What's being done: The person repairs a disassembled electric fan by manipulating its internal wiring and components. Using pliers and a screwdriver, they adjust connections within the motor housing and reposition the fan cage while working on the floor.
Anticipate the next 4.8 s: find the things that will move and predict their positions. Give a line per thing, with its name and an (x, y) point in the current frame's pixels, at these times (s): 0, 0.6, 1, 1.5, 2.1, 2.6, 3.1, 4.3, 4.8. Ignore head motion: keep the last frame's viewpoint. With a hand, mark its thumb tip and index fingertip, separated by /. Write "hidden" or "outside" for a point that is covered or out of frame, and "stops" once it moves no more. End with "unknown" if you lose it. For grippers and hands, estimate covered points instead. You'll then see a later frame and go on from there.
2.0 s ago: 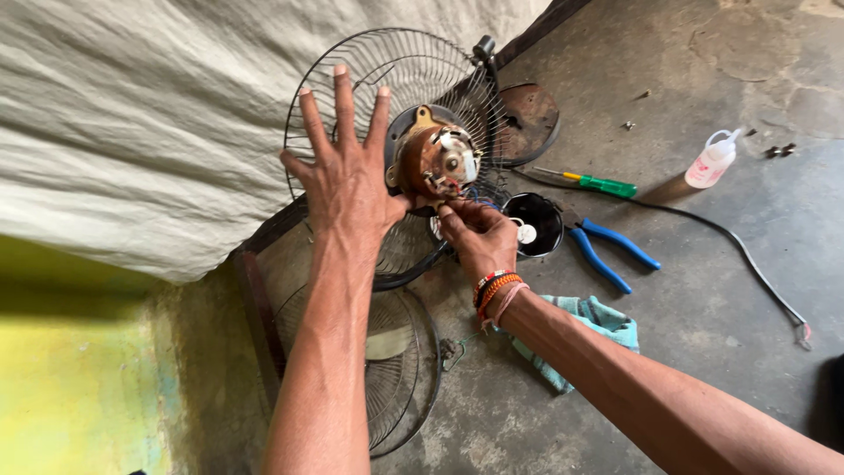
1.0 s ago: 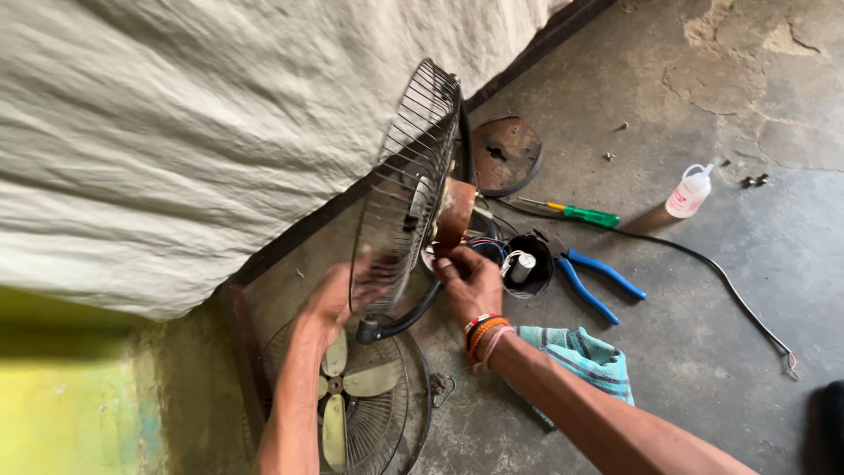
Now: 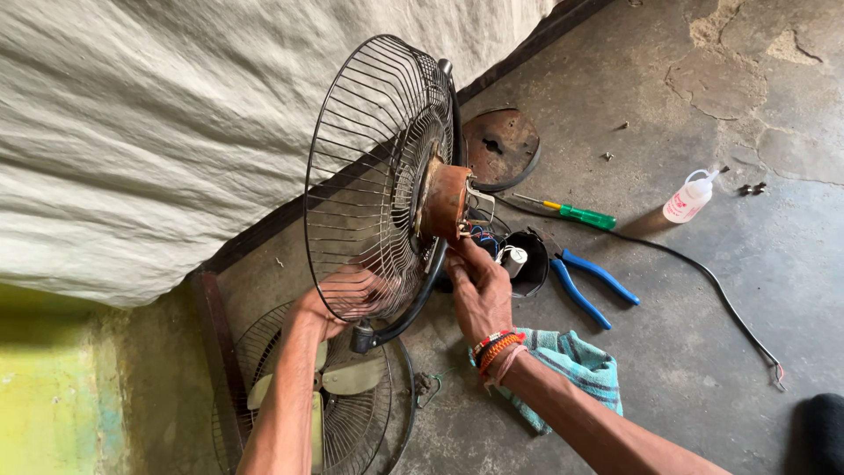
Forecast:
left hand: (360, 276)/(377, 270) (380, 280)/(401, 272) (414, 300)/(418, 265) (410, 276)/(424, 260) (417, 260)/(448, 253) (466, 261)/(481, 267) (445, 248)/(481, 271) (414, 275)/(431, 275) (409, 283)/(426, 275)
right hand: (454, 261)/(450, 238) (459, 251)/(465, 222) (460, 249)/(476, 205) (464, 251)/(479, 229) (469, 254)/(493, 222) (473, 253)/(496, 227) (482, 239)/(481, 215) (489, 234)/(471, 222) (485, 241)/(473, 223)

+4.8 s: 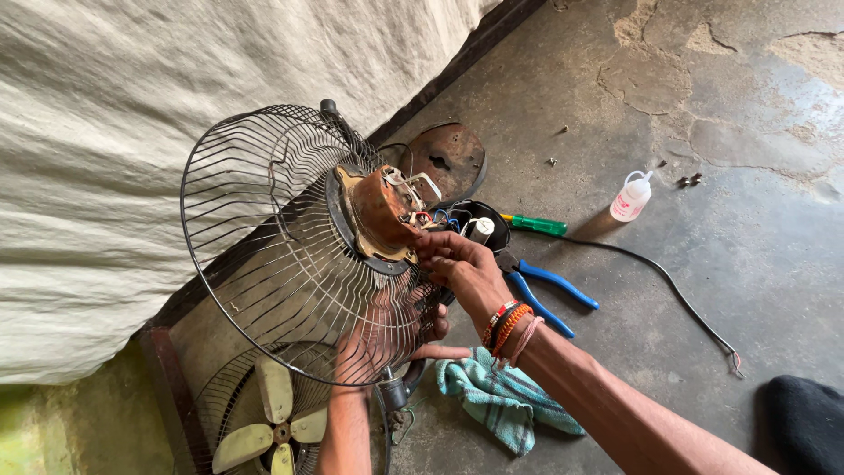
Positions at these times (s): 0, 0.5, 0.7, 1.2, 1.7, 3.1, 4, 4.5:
wire fan cage with motor: (343, 224) (346, 227) (353, 214) (356, 212) stops
left hand: (367, 311)/(386, 301) (376, 295)/(423, 278) (381, 295)/(407, 277) (379, 297)/(401, 280) (394, 284)/(422, 288) (382, 301)/(400, 282) stops
right hand: (433, 265)/(418, 248) (432, 269)/(419, 255) (441, 268)/(423, 249) (438, 259)/(424, 242) (434, 261)/(421, 244) (424, 245)/(431, 247) stops

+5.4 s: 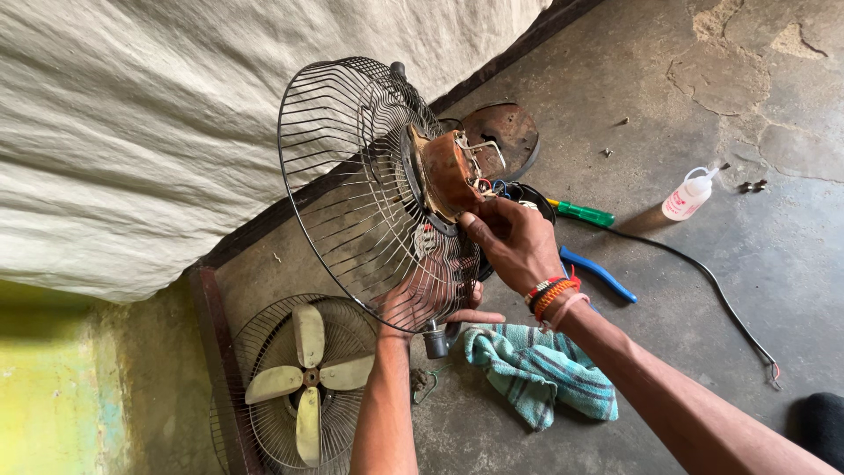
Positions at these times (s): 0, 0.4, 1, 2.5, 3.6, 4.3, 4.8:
right hand: (465, 220)/(478, 215) (469, 220)/(479, 220) (467, 225)/(473, 212) (469, 223)/(475, 220) (471, 224)/(478, 217) (473, 224)/(477, 217) (512, 220)/(503, 222)

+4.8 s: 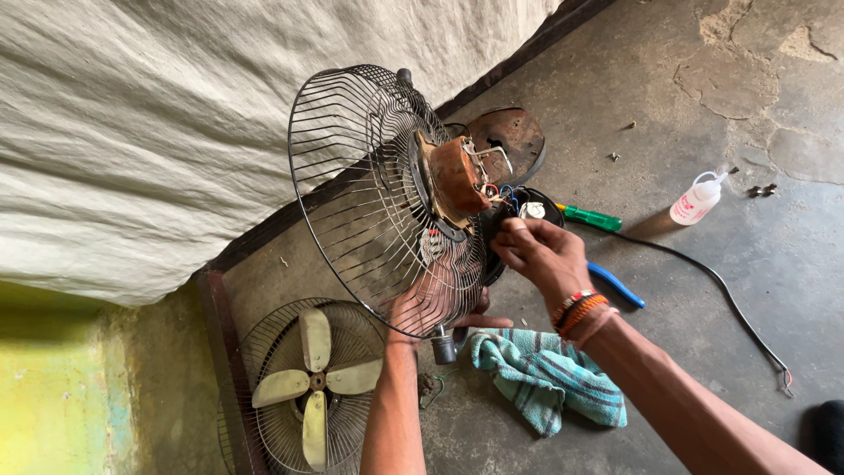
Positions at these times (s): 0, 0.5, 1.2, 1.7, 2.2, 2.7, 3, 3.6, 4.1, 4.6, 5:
wire fan cage with motor: (415, 190) (413, 190) (422, 190) (445, 196) (450, 197) (439, 200) (455, 199) (438, 230) stops
small metal bolt with nut: hidden hidden hidden hidden hidden hidden hidden (380, 307) (512, 335) (523, 317) (544, 305)
left hand: (422, 288)/(438, 272) (419, 284)/(437, 273) (475, 257)/(482, 245) (451, 247)/(450, 240) (443, 242)/(438, 236) (429, 239)/(443, 254) (438, 244)/(430, 244) (386, 306)/(381, 310) (510, 332)/(508, 328) (509, 314)/(508, 308) (531, 306)/(532, 299)
right hand: (516, 223)/(507, 226) (495, 260)/(490, 256) (486, 252)/(478, 223) (485, 256)/(471, 232) (475, 254)/(472, 254) (471, 258)/(467, 246) (472, 258)/(475, 258) (527, 293)/(522, 279) (548, 324)/(544, 317) (541, 316)/(538, 308) (567, 314)/(562, 298)

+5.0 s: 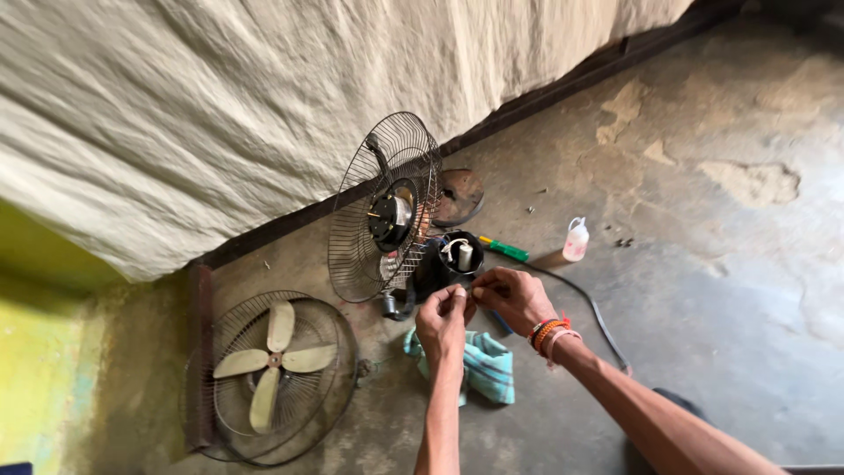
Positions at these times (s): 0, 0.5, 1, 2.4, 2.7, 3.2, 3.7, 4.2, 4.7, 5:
wire fan cage with motor: (389, 214) (389, 214) (389, 214) (389, 214) (389, 214) (389, 214) (389, 214) (389, 214) (389, 214) (408, 229)
small metal bolt with nut: (468, 290) (480, 290) (488, 289) (500, 282) (504, 278) (550, 262) (639, 280) stops
left hand: (460, 291)/(462, 289) (476, 291)/(475, 289) (482, 291)/(482, 287) (493, 287)/(494, 284) (501, 283)/(502, 280) (543, 262)/(544, 259) (617, 275)/(616, 266) (580, 281)/(576, 273) (514, 234)/(508, 225) (463, 253)/(464, 213)
right hand: (480, 293)/(479, 285) (491, 295)/(489, 288) (495, 291)/(496, 288) (512, 276)/(505, 290) (516, 273)/(510, 286) (556, 273)/(548, 263) (645, 276)/(637, 287) (602, 301)/(589, 309) (510, 234)/(499, 231) (471, 207)/(456, 200)

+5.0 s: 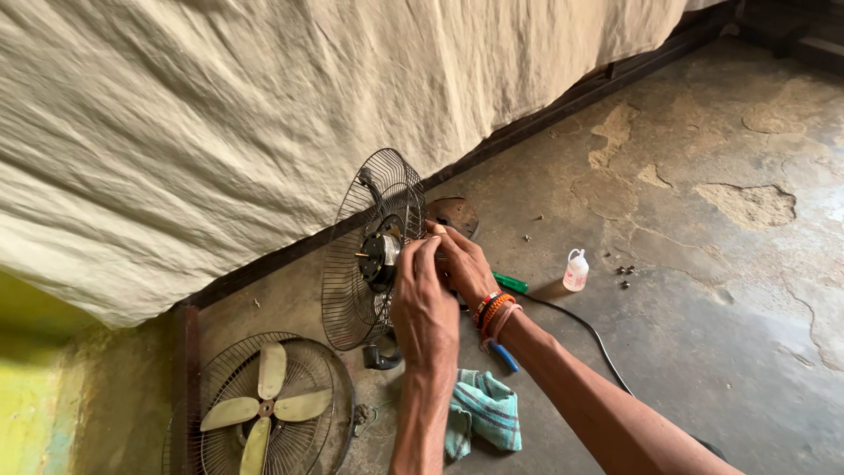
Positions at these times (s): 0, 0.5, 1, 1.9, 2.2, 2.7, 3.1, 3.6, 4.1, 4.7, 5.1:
wire fan cage with motor: (380, 253) (351, 267) (336, 281) (331, 272) stops
blue-handled pliers: (501, 351) (501, 351) (501, 351) (501, 351) (501, 351) (480, 320) (409, 322) (401, 319) stops
left hand: (432, 276)/(431, 237) (381, 275)/(335, 238) (332, 277)/(264, 242) (371, 270)/(281, 228) (368, 264)/(298, 238) (374, 286)/(304, 253) (373, 285)/(330, 272) (363, 304)/(334, 278) stops
right hand: (440, 229)/(427, 222) (367, 234)/(346, 244) (368, 262)/(384, 260) (348, 318)/(362, 286) (440, 324)/(459, 291) (476, 338)/(491, 349) (424, 365)/(409, 357) (416, 357)/(388, 349) (404, 359)/(394, 357) (411, 353)/(390, 348) (412, 355)/(388, 348)

